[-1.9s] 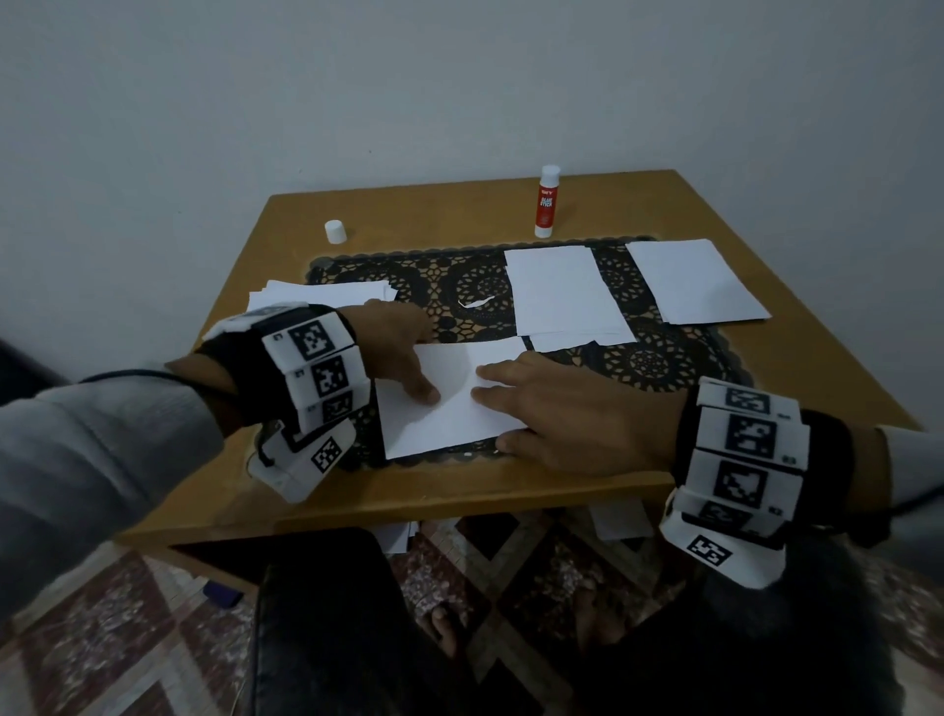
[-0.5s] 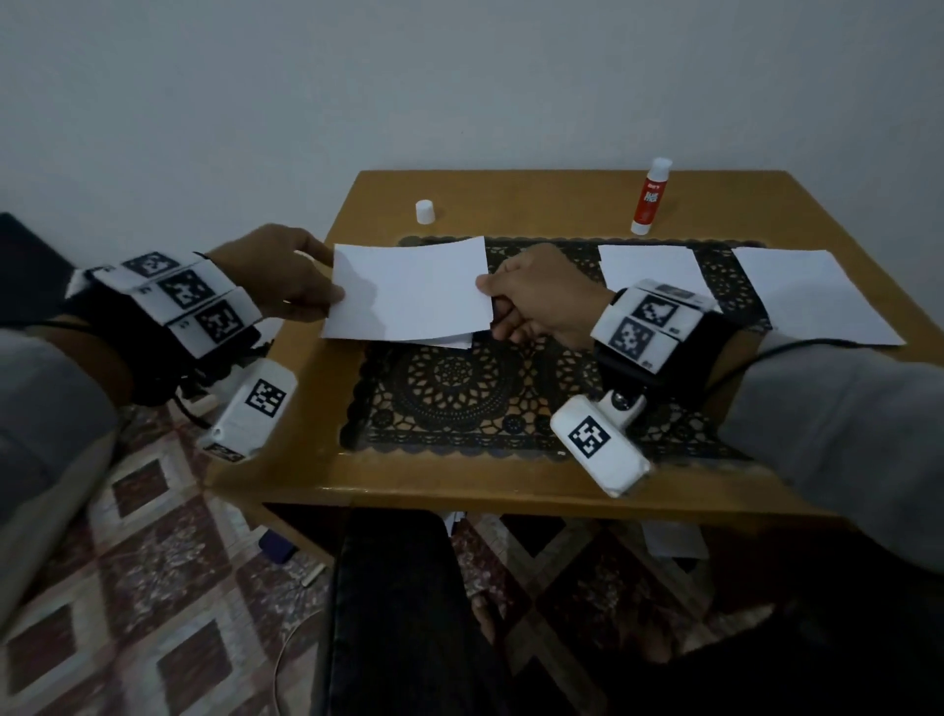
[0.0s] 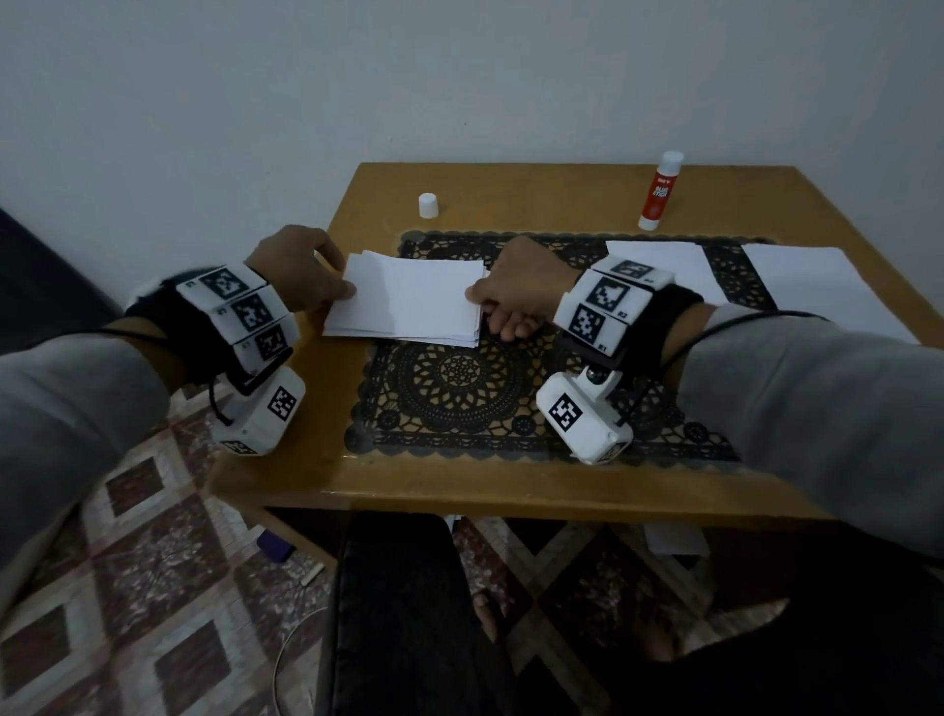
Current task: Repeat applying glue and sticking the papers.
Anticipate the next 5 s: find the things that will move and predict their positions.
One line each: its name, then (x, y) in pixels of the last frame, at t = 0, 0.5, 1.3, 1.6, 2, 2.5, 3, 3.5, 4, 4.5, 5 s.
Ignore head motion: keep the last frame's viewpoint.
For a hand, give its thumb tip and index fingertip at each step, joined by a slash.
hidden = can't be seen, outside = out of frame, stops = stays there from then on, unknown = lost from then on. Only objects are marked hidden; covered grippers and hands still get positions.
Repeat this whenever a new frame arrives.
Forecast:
white paper sheet: (409, 297) (426, 296) (430, 286) stops
white paper sheet: (667, 266) (667, 266) (693, 303) (696, 305) (698, 298) (553, 379) (559, 383) (560, 383) (567, 380) (563, 383) (548, 384)
red and white glue stick: (661, 192) (661, 192) (661, 192) (661, 192) (661, 192) (661, 192) (661, 192) (654, 178) (630, 220) (554, 283) (494, 296)
left hand: (360, 294)/(344, 274) (357, 343)/(367, 279) (687, 340)/(696, 290) (686, 328)/(693, 303) (644, 292)/(650, 294) (466, 340)/(489, 357) (546, 389)/(552, 376) (550, 383)/(550, 380) (538, 415)/(559, 368) (537, 470)/(553, 419) (547, 466)/(543, 429)
right hand: (480, 301)/(490, 300) (488, 326)/(502, 314) (715, 266)/(723, 270) (719, 264)/(735, 268) (723, 261)/(736, 270) (724, 267)/(743, 273) (649, 211)/(672, 215) (637, 201)/(645, 200) (626, 205)/(631, 200) (535, 268)/(563, 247) (477, 295)/(523, 272)

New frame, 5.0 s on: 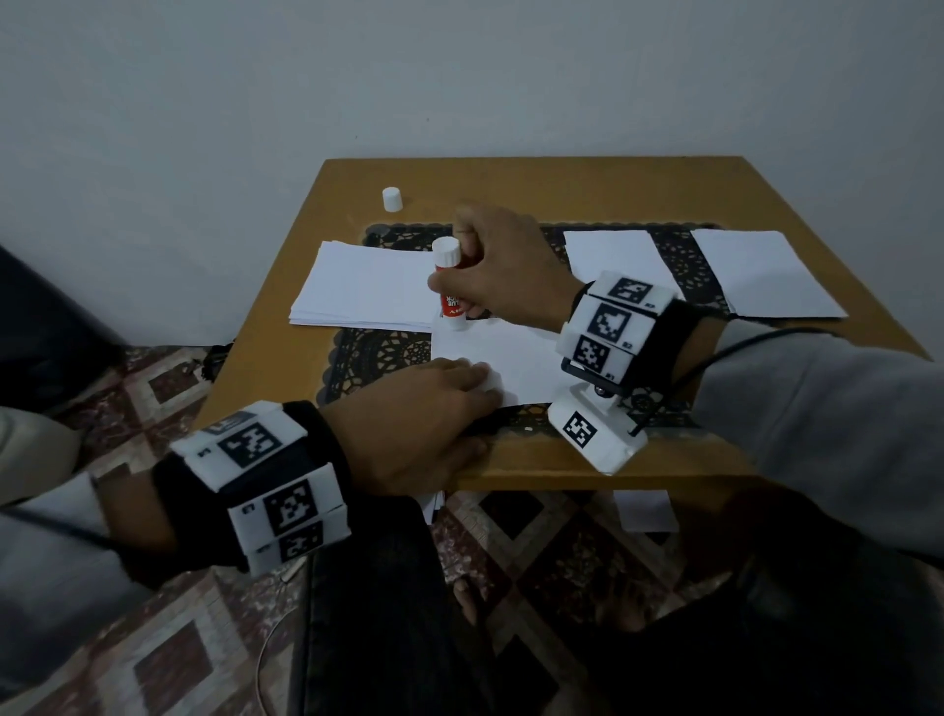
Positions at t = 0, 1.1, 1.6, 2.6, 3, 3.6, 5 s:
white paper sheet: (501, 362) (523, 364) (528, 361) (531, 364) (531, 365) (510, 364) (508, 359)
red and white glue stick: (450, 281) (526, 287) (578, 279) (570, 298) (579, 328) (630, 306) (526, 262)
left hand: (499, 436)/(501, 405) (506, 410)/(519, 363) (514, 383)/(517, 370) (525, 379)/(549, 347) (525, 378)/(547, 346) (519, 382)/(513, 315) (474, 361)/(498, 305)
right hand: (434, 281)/(475, 256) (507, 277)/(542, 279) (561, 272)/(605, 267) (547, 299)/(565, 279) (552, 325)/(570, 305) (605, 289)/(627, 285) (500, 269)/(534, 223)

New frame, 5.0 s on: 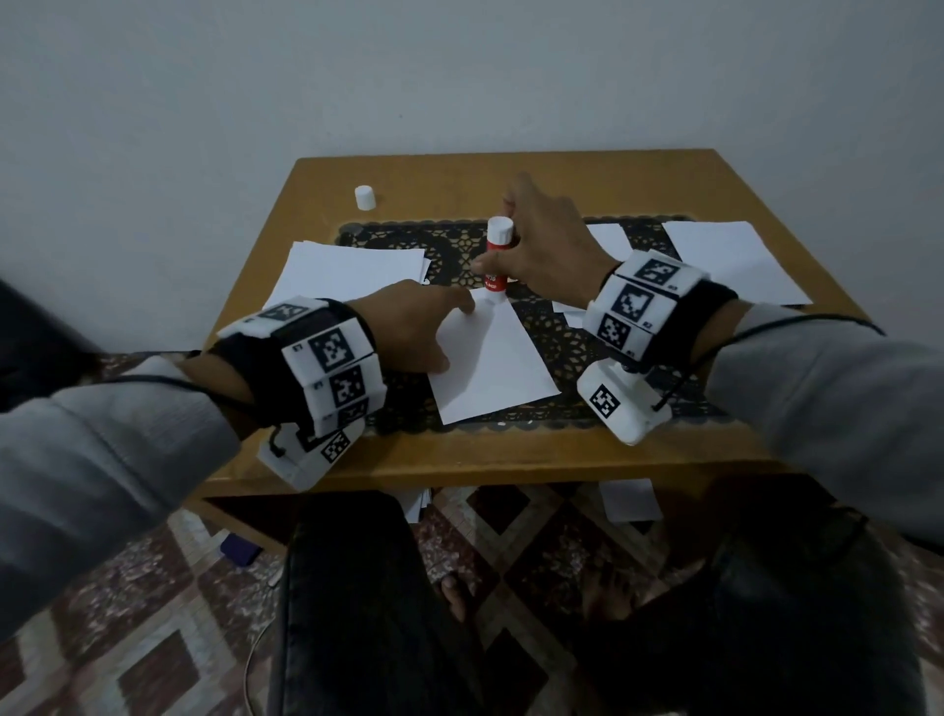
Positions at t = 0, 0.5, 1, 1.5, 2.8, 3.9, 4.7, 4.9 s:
red and white glue stick: (497, 257) (493, 254) (495, 254) (498, 272) (504, 273) (596, 315) (571, 294) (563, 280)
left hand: (448, 358)/(471, 301) (451, 359)/(477, 293) (448, 359)/(475, 295) (451, 358)/(477, 289) (451, 359)/(469, 290) (481, 347)/(482, 281) (420, 356)/(420, 338) (457, 342)/(468, 315)
right hand: (471, 265)/(504, 218) (470, 258)/(505, 226) (475, 256)/(508, 219) (483, 263)/(487, 248) (480, 274)/(497, 263) (565, 295)/(586, 305) (537, 286)/(567, 281) (533, 277)/(567, 273)

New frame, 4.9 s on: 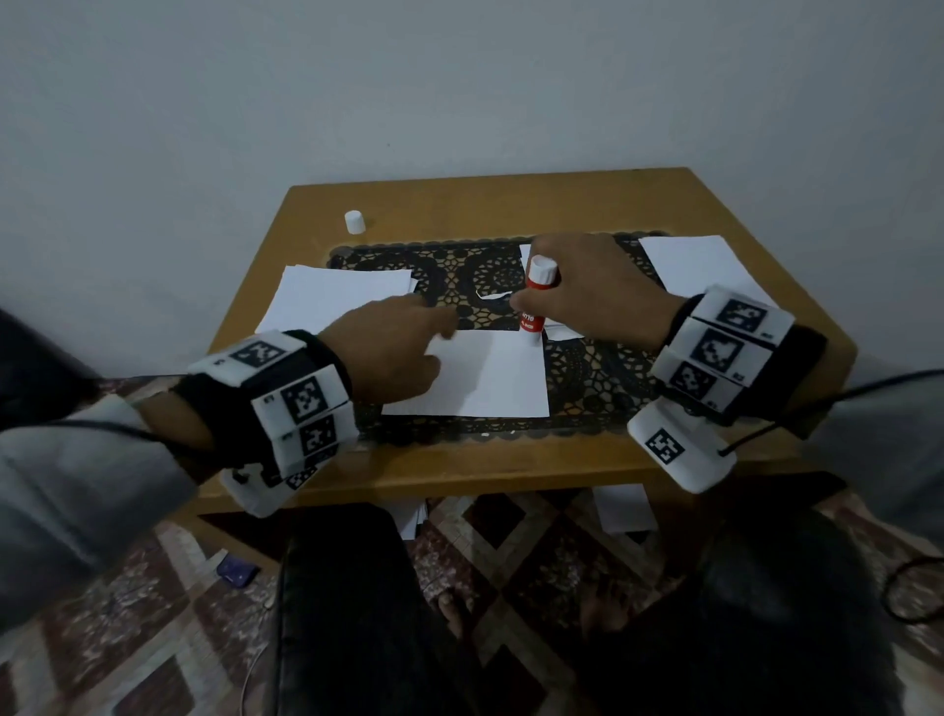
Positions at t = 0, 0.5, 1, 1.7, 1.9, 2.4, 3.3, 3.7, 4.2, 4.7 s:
white paper sheet: (701, 269) (701, 269) (701, 269) (701, 269) (701, 269) (701, 269) (704, 265) (704, 267) (707, 270) (714, 249)
red and white glue stick: (535, 297) (532, 333) (560, 330) (522, 190) (520, 199) stops
left hand: (441, 358)/(452, 332) (482, 384)/(505, 341) (482, 387)/(504, 342) (483, 397)/(501, 319) (485, 397)/(502, 318) (482, 399)/(498, 322) (482, 394)/(483, 324) (480, 393)/(485, 325) (470, 390)/(483, 342) (471, 377)/(484, 350)
right hand: (511, 294)/(543, 290) (508, 326)/(531, 318) (533, 334)/(558, 322) (514, 208)/(530, 183) (517, 225)/(533, 207) (549, 215)/(569, 190) (692, 312)/(700, 301) (707, 294)/(723, 299) (706, 286)/(724, 296) (739, 227)/(747, 230)

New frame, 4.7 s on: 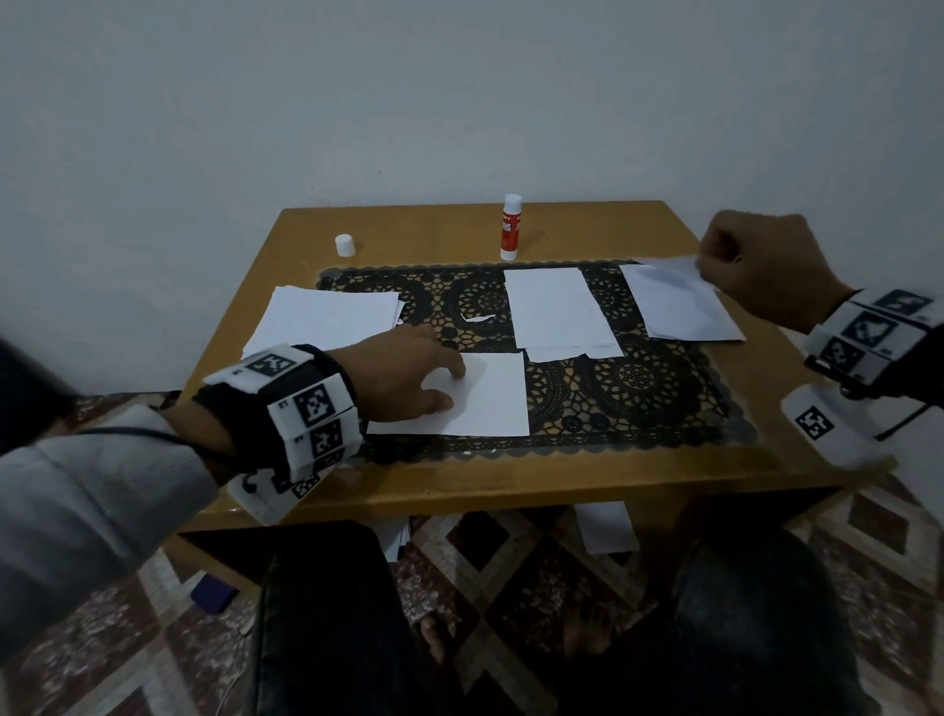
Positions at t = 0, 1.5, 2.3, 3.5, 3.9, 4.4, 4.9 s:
white paper sheet: (679, 281) (448, 386) (449, 392) (447, 391) (448, 391) (450, 380) (427, 358)
left hand: (454, 396)/(467, 371) (398, 381)/(361, 393) (399, 388)/(370, 382) (429, 418)/(441, 360) (423, 396)/(435, 340) (415, 339)/(410, 341) (382, 318)/(374, 328)
right hand: (706, 260)/(713, 262) (516, 393)/(540, 402) (511, 395)/(535, 394) (445, 451)/(466, 391) (493, 408)/(511, 395) (502, 382)/(517, 343) (494, 339)/(507, 366)

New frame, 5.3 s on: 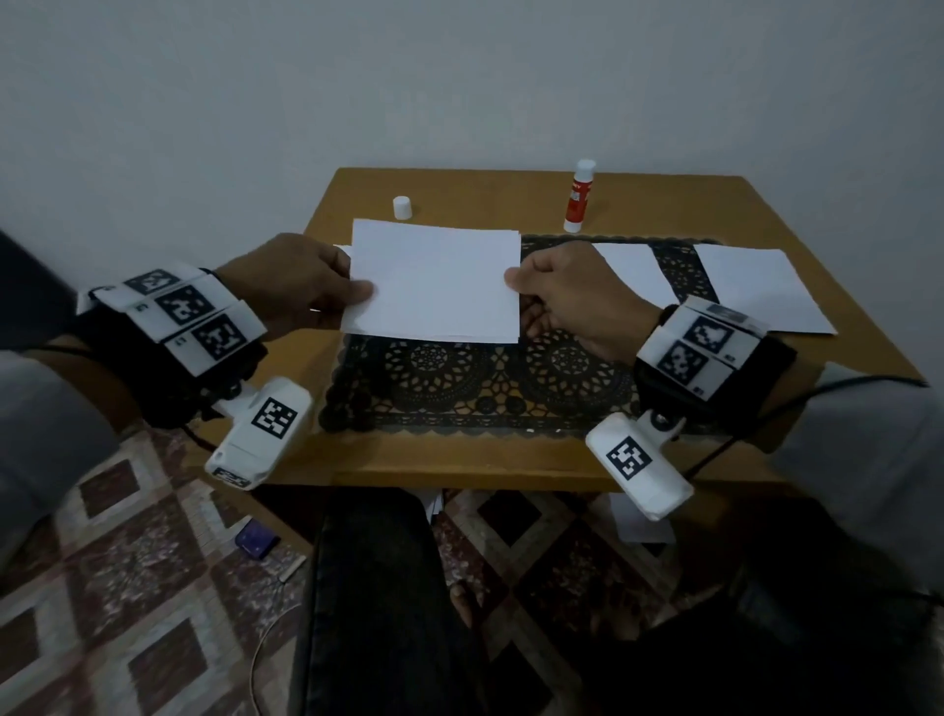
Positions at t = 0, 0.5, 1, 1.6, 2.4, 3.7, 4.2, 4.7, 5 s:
white paper sheet: (434, 282) (381, 257) (373, 271) (375, 288) (399, 268) stops
white paper sheet: (634, 272) (634, 272) (634, 272) (634, 272) (643, 290) (572, 336) (529, 368) (526, 366) (525, 360)
red and white glue stick: (580, 196) (580, 196) (580, 196) (580, 196) (580, 196) (580, 196) (580, 196) (579, 194) (558, 189)
left hand: (372, 291)/(365, 290) (324, 282)/(308, 272) (316, 293)/(307, 285) (338, 305)/(322, 268) (621, 309)/(622, 279) (494, 334)/(511, 345) (436, 356)/(479, 369) (488, 371)/(503, 374) (503, 421)/(488, 373)
right hand: (506, 275)/(510, 301) (450, 269)/(452, 276) (439, 295)/(447, 304) (421, 311)/(456, 310) (711, 246)/(728, 257) (705, 267)/(724, 276) (668, 233)/(682, 241) (559, 211)/(581, 218) (549, 209)/(563, 206)

